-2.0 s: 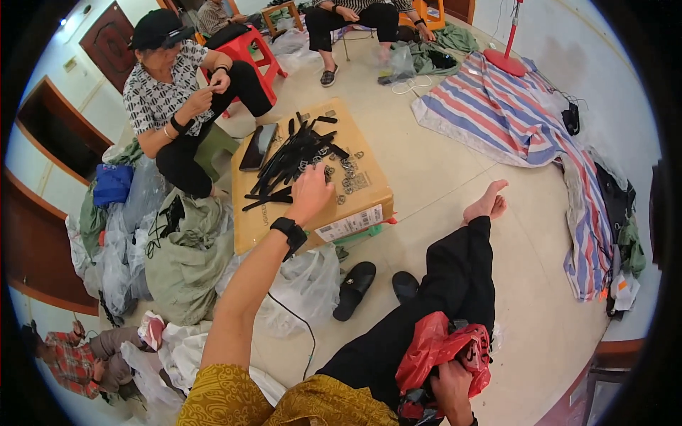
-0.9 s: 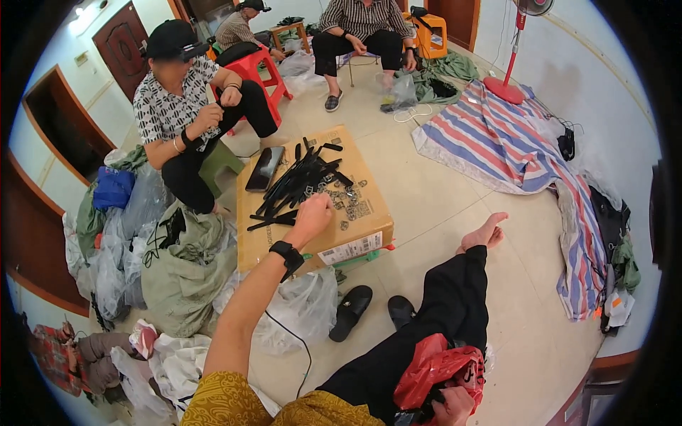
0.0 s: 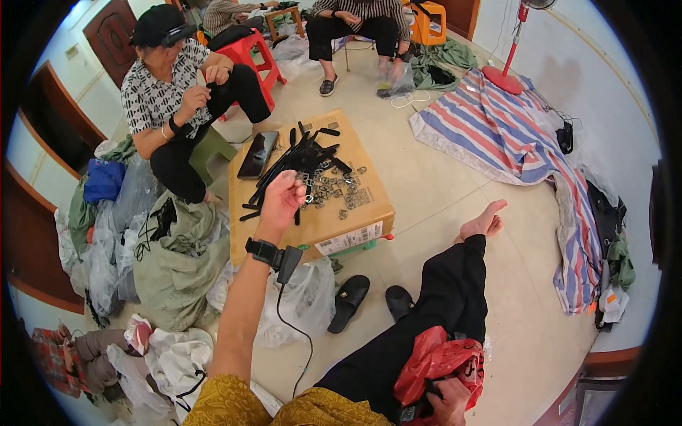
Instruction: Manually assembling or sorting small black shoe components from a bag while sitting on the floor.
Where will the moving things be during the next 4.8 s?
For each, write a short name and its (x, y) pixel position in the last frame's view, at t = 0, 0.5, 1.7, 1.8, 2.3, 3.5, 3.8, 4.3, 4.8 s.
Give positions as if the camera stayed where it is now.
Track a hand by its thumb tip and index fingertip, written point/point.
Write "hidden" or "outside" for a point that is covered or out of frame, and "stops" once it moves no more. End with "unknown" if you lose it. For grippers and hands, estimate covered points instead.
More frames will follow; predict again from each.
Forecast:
short black strap: hidden hidden hidden hidden hidden (434, 382) (427, 378) (418, 379) (415, 386)
left hand: (292, 176)/(296, 176) (282, 178)/(287, 179) (337, 193)/(332, 192) (338, 194)/(333, 193) (339, 194)/(334, 194) (427, 389)/(421, 391) (430, 376)/(421, 380) (406, 381)/(409, 381) (412, 374)/(411, 376)

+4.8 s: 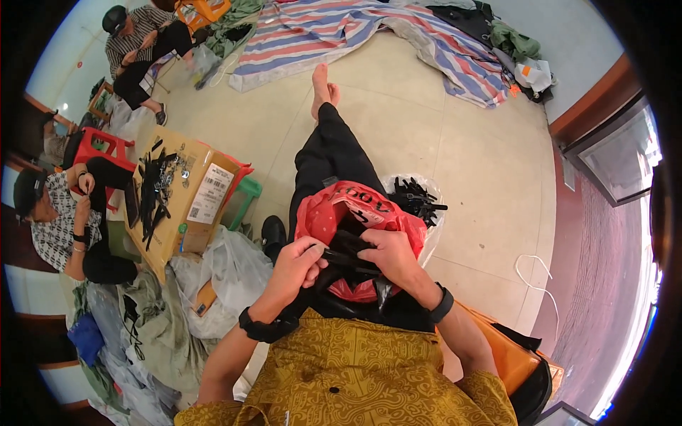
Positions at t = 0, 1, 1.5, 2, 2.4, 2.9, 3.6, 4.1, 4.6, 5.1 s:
small metal buckles: hidden hidden (335, 260) (344, 242) (341, 245) (339, 247) (345, 252) (334, 240) (341, 245) (343, 252)
short black strap: (341, 258) (350, 257) (377, 255) (367, 248) (355, 250) (348, 252) (351, 245) (353, 241) (348, 245) (349, 253)
left hand: (320, 248)/(325, 251) (359, 256)/(365, 249) (336, 236)/(354, 232) (342, 237)/(354, 231) (338, 247)/(346, 237) (332, 244)/(339, 242) (339, 249)/(341, 238) (334, 239)/(333, 231) (336, 244)/(337, 238) (336, 245)/(341, 246)
right hand: (363, 256)/(360, 245) (365, 272)/(356, 258) (384, 260)/(389, 251) (376, 257)/(374, 248) (365, 258)/(357, 241) (358, 255)/(347, 239) (353, 253)/(349, 239) (357, 246)/(352, 228) (351, 253)/(346, 234) (350, 256)/(348, 243)

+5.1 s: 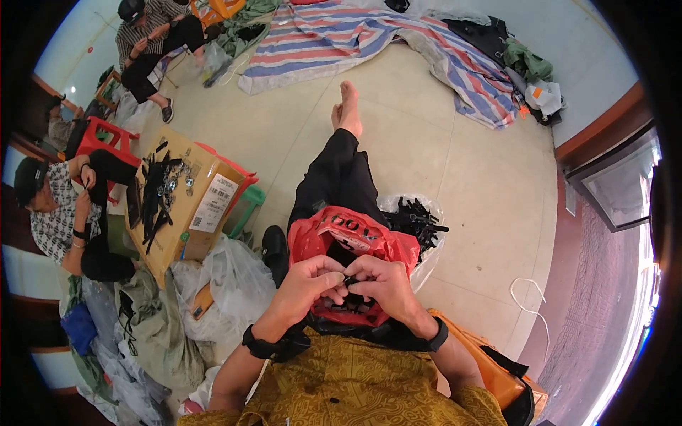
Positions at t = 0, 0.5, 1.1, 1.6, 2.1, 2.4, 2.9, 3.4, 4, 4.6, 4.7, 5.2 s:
left hand: (339, 273)/(343, 273) (347, 281)/(345, 290) (340, 274)/(340, 275) (361, 272)/(359, 274) (339, 275)/(341, 287) (331, 276)/(327, 278) (332, 284)/(336, 278) (329, 280)/(332, 275) (326, 271)/(327, 274) (321, 268)/(334, 281) (329, 271)/(347, 284) (318, 275)/(329, 295)
right hand: (352, 284)/(350, 272) (354, 295)/(354, 282) (364, 290)/(364, 278) (382, 278)/(381, 268) (348, 112)/(345, 99) (323, 88)/(320, 75) (324, 78)/(321, 66) (328, 89)/(326, 79) (339, 107)/(336, 100) (351, 132)/(349, 127) (359, 137)/(355, 133) (351, 157)/(348, 155)

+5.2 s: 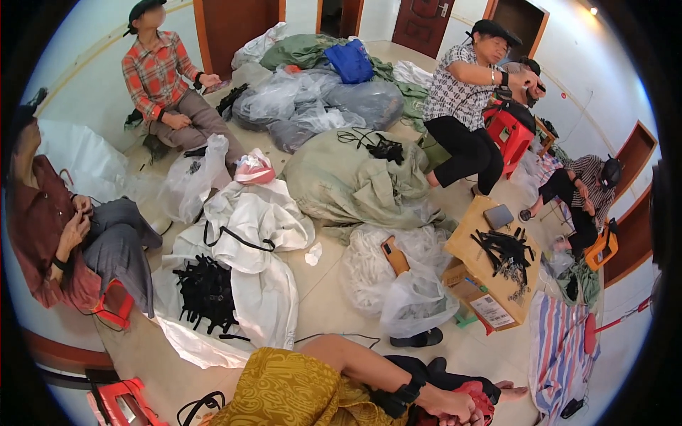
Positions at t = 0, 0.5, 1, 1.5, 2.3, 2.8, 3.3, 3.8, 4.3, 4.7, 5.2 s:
left hand: (473, 416)/(459, 423) (468, 403)/(454, 408) (461, 416)/(449, 421) (458, 414)/(450, 419) (469, 425)/outside outside outside outside outside outside outside
right hand: (493, 408)/(495, 406) (487, 393)/(487, 392) (453, 424)/(456, 423) (446, 424)/(445, 422) outside outside outside outside outside outside outside

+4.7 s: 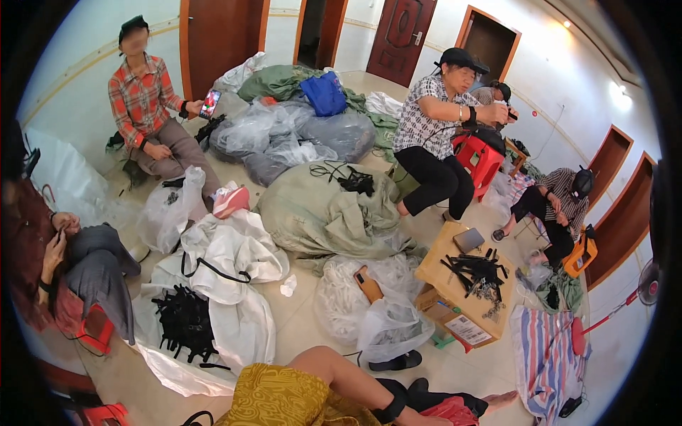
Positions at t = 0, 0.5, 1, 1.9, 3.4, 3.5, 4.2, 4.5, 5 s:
right hand: outside outside (435, 418)/(433, 418) outside outside outside outside outside outside

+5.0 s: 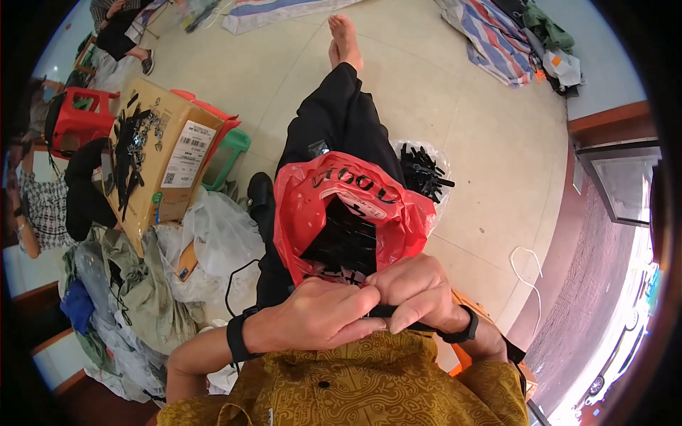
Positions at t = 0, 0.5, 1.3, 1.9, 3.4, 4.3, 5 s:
short black strap: (382, 311) (379, 304) (380, 307) (375, 294) (381, 309) (385, 312) (378, 295)
left hand: (378, 327)/(366, 308) (350, 301)/(366, 283) (370, 324)/(358, 300) (372, 311)/(371, 280) (370, 324)/(371, 299) (377, 323)/(367, 310) (371, 312)/(378, 285)
right hand: (388, 332)/(407, 313) (375, 321)/(393, 305) (390, 329)/(401, 305) (388, 313)/(401, 298) (399, 321)/(398, 312) (389, 329)/(405, 315) (390, 315)/(403, 305)

